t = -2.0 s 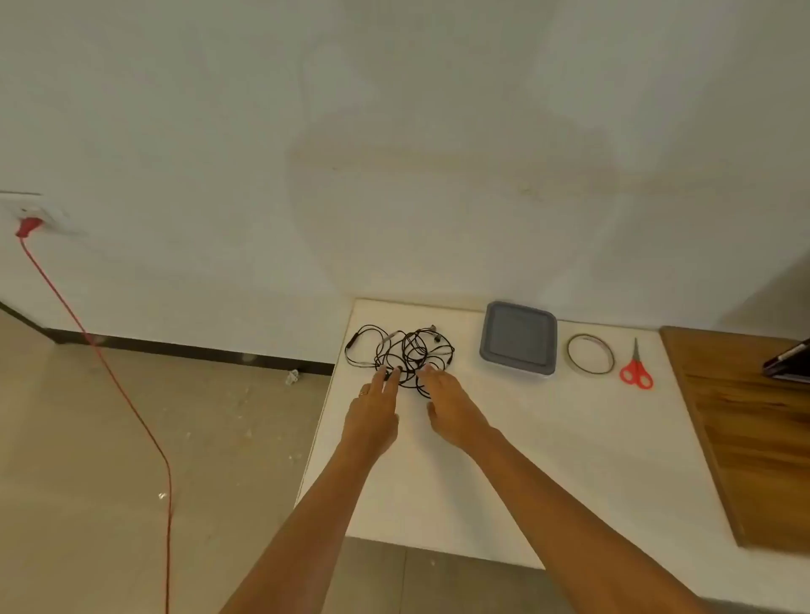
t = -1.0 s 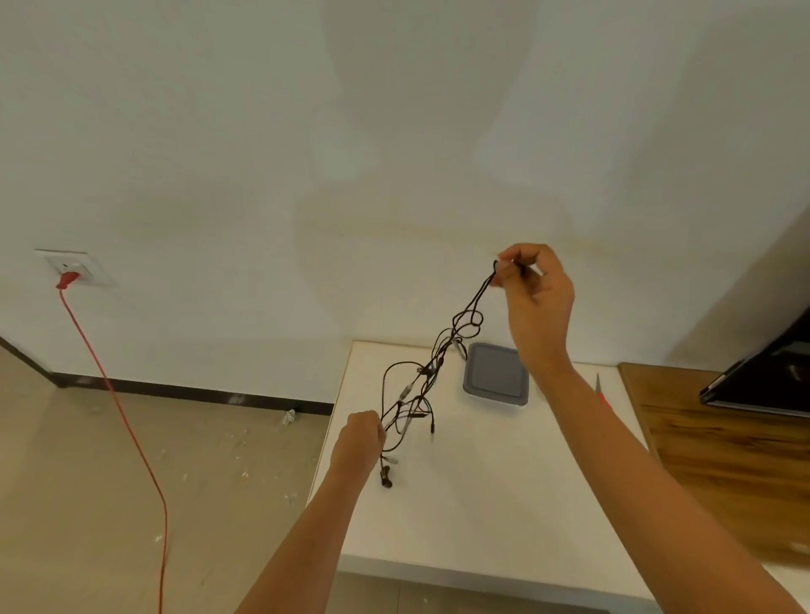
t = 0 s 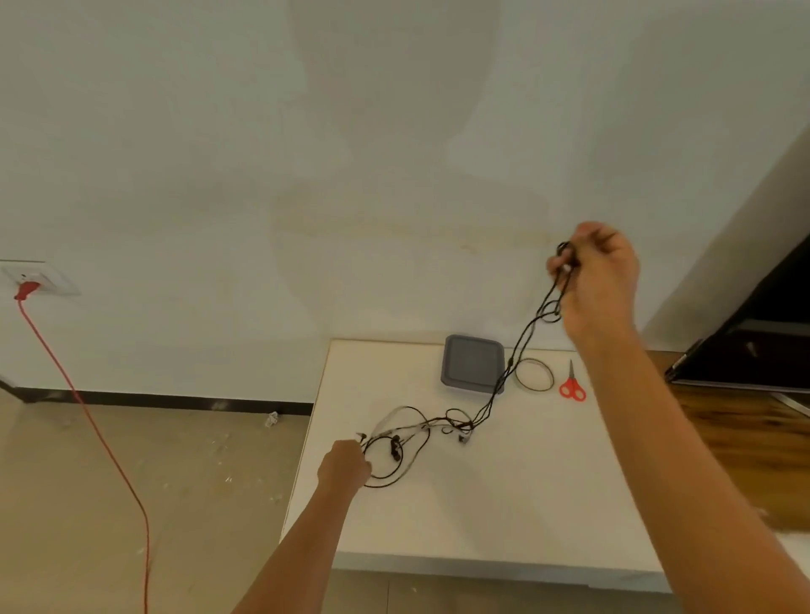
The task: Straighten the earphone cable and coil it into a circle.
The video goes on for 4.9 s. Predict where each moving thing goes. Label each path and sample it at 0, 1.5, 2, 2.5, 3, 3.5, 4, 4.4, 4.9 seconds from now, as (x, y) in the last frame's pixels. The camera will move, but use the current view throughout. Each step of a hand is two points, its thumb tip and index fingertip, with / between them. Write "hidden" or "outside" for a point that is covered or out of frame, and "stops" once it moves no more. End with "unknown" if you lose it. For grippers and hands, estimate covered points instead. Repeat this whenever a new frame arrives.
black wired earphones with straight plug: (539, 319) (544, 269) (522, 285) (518, 272) (575, 223) (555, 230) (584, 216) (577, 291) (577, 394)
black wired earphones with angled plug: (397, 447) (402, 439) (399, 444) (401, 445) (410, 459) (413, 460) (420, 507) stops
left hand: (363, 460)/(355, 459) (408, 481)/(417, 442) (451, 432)/(433, 429) (455, 399)/(456, 401) (379, 464)/(382, 465) (408, 443)/(390, 429) (524, 365)/(539, 384) (596, 416)/(581, 405) (500, 363)/(516, 384)
right hand: (573, 244)/(579, 232) (577, 227)/(577, 222) (540, 241)/(540, 236) (547, 221)/(546, 214) (614, 169)/(622, 162) (592, 173)/(596, 165) (632, 148)/(641, 141) (623, 247)/(632, 245) (603, 353)/(601, 361)

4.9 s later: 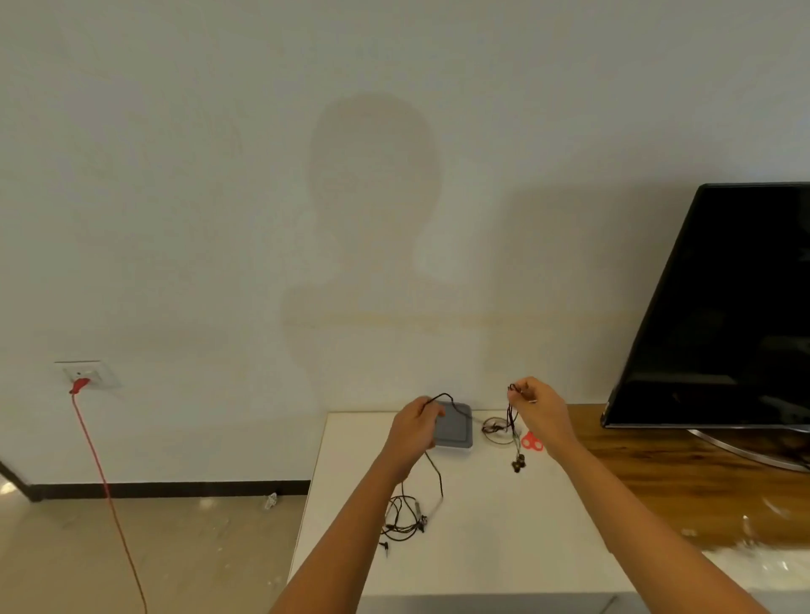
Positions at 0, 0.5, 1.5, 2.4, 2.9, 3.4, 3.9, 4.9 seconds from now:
black wired earphones with straight plug: (496, 424) (470, 433) (460, 447) (441, 416) (420, 390) (417, 373) (417, 390) (373, 355)
left hand: (438, 403)/(449, 416) (438, 372)/(434, 401) (417, 387)/(396, 394) (436, 399)/(437, 382) (355, 366)/(361, 385) (352, 377)/(361, 374) (418, 379)/(416, 375) (361, 333)/(364, 334)
right hand: (514, 396)/(513, 402) (480, 373)/(468, 374) (432, 372)/(436, 377) (425, 382)/(427, 404) (451, 389)/(454, 414) (452, 403)/(448, 414) (419, 396)/(419, 405) (435, 391)/(436, 399)

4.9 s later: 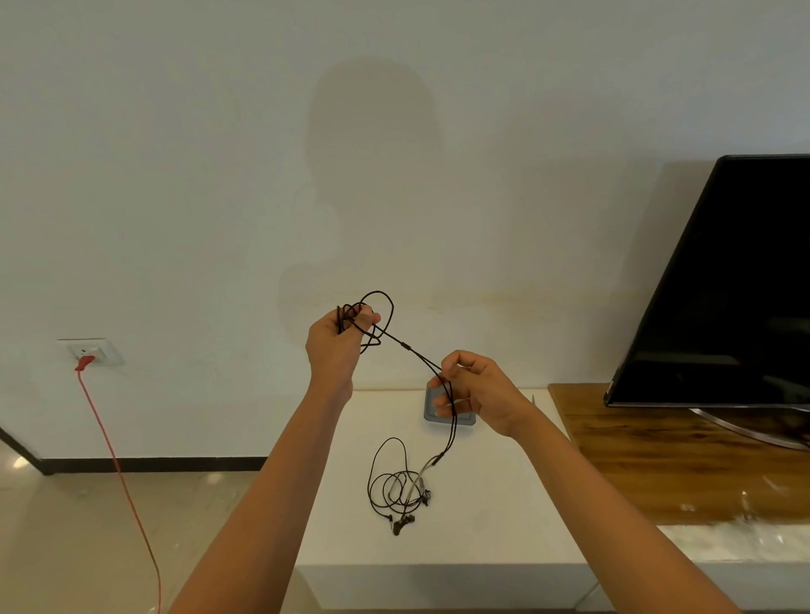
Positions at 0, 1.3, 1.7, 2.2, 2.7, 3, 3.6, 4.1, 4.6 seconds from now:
black wired earphones with straight plug: (380, 332) (329, 308) (352, 351) (368, 416) (415, 394) (457, 405) (469, 460) (452, 495) (416, 443)
left hand: (368, 309)/(371, 310) (314, 281)/(315, 283) (343, 330)/(343, 329) (348, 371)/(352, 386) (418, 382)/(417, 389) (369, 387)/(364, 403) (358, 356)/(374, 367) (397, 340)/(416, 358) (389, 365)/(421, 375)
right hand: (442, 368)/(444, 375) (483, 499)/(469, 479) (503, 495)/(500, 472) (525, 481)/(532, 471) (417, 418)/(406, 402) (515, 403)/(502, 401) (477, 384)/(458, 391) (418, 384)/(405, 388) (413, 447)/(416, 479)

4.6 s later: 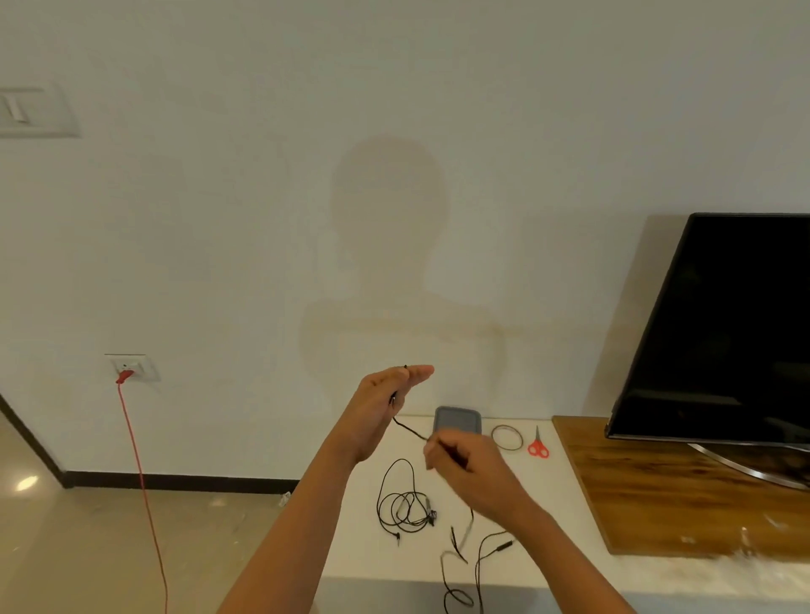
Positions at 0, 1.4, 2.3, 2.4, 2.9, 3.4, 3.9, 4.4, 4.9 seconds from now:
black wired earphones with straight plug: (428, 441) (443, 404) (406, 369) (402, 366) (394, 362) (455, 382) (424, 385) (444, 414) (421, 365)
left hand: (406, 376)/(433, 384) (417, 375)/(420, 398) (384, 324)/(400, 327) (379, 321)/(394, 325) (384, 320)/(401, 332) (429, 391)/(442, 411) (413, 352)/(435, 363) (445, 392)/(462, 417) (422, 340)/(439, 359)
right hand: (425, 442)/(427, 468) (460, 376)/(460, 397) (459, 429)/(454, 445) (456, 439)/(454, 447) (480, 439)/(470, 469) (494, 349)/(494, 367) (452, 415)/(443, 426) (467, 316)/(463, 338) (438, 410)/(436, 436)

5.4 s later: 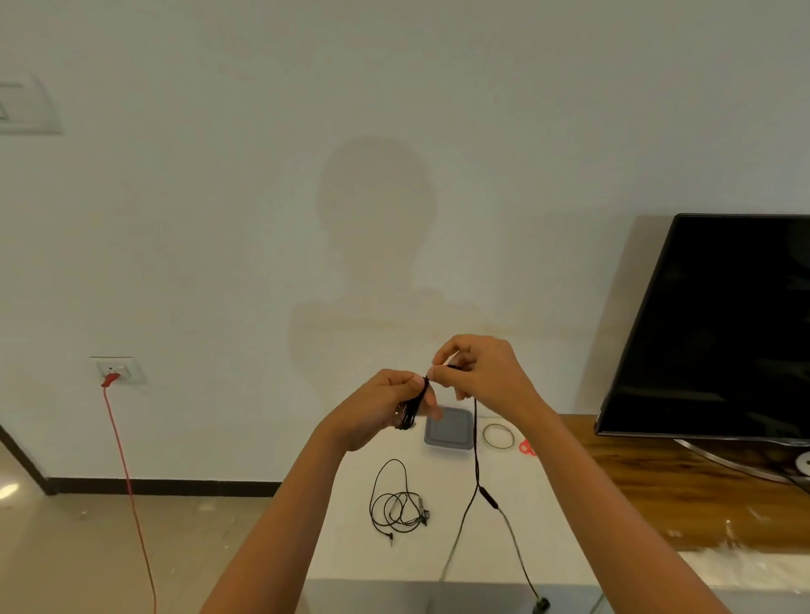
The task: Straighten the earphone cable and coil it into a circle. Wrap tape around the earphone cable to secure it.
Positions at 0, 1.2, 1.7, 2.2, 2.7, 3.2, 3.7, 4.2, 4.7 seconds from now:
black wired earphones with straight plug: (415, 403) (419, 413) (415, 408) (423, 442) (435, 451) (436, 460) (438, 458) (435, 453) (431, 463)
roll of clear tape: (499, 437) (499, 437) (499, 437) (499, 437) (499, 437) (499, 437) (499, 437) (499, 437) (490, 456)
left hand: (421, 376)/(434, 402) (417, 385)/(418, 408) (411, 379)/(427, 400) (434, 407)/(451, 429) (435, 427)/(447, 441) (432, 438)/(441, 459) (425, 447)/(434, 461) (425, 449)/(435, 454) (420, 460)/(429, 466)
right hand: (434, 369)/(435, 370) (447, 376)/(441, 389) (430, 444)/(425, 444) (426, 431)/(424, 421) (439, 424)/(428, 417) (440, 438)/(432, 431) (456, 461)/(453, 455) (491, 471)/(499, 449) (483, 479)/(489, 476)

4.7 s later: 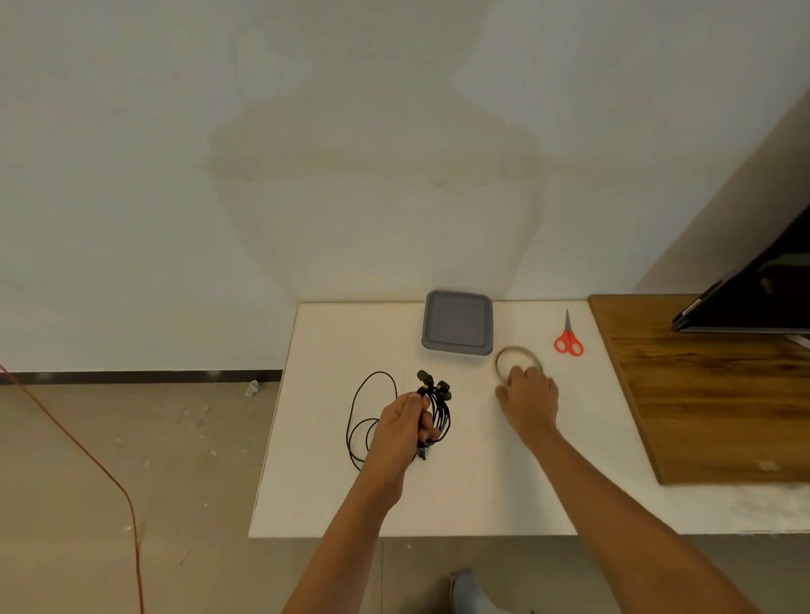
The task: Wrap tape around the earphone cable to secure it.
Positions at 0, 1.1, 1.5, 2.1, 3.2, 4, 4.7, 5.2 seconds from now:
black wired earphones with straight plug: (434, 406) (325, 570) hidden outside (326, 601) (352, 565) (327, 578) (379, 611)
roll of clear tape: (518, 365) outside hidden hidden outside outside outside outside
left hand: (416, 399)/(432, 414) (346, 559)/(368, 606) unknown
right hand: (505, 393)/(513, 387) outside unknown

